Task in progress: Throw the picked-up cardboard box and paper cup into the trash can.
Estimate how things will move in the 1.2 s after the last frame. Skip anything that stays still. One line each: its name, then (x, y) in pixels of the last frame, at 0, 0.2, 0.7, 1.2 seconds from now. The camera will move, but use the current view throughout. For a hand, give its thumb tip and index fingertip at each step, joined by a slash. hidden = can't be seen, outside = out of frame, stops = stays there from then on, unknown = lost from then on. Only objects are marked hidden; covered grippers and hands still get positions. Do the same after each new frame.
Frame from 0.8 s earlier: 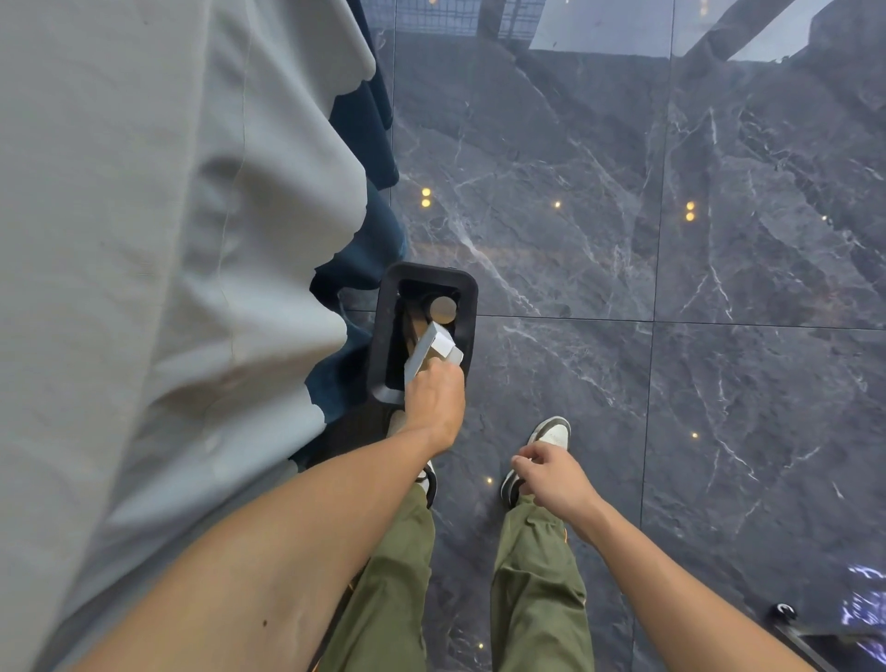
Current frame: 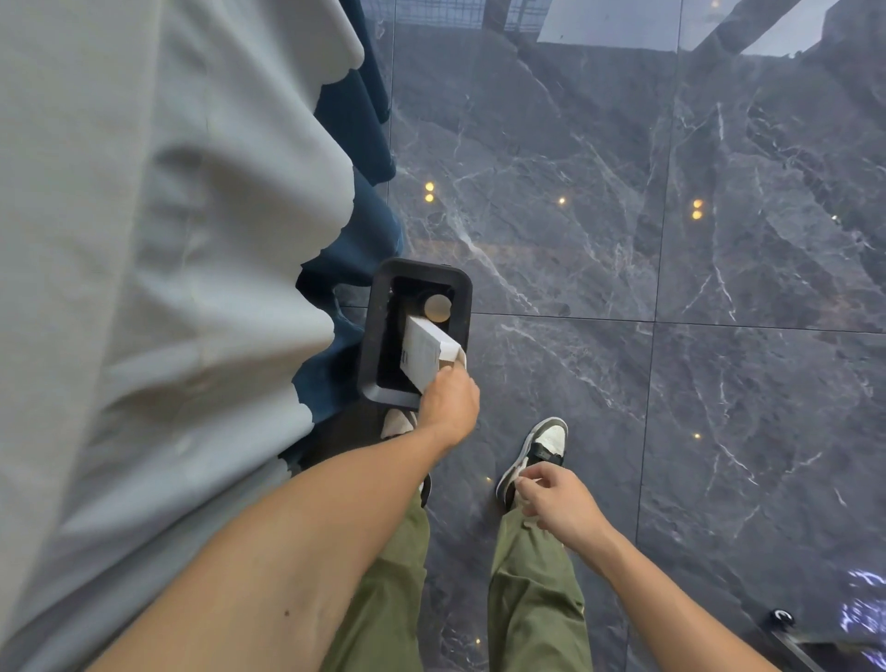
white cardboard box: (431, 355) (416, 356) (408, 343) (431, 353)
left hand: (464, 378)/(459, 372) (457, 380)/(451, 372) (424, 369)/(427, 379) (427, 368)/(428, 375)
right hand: (521, 481)/(516, 487) (528, 475)/(523, 482) (499, 447)/(498, 450) (490, 440)/(490, 444)

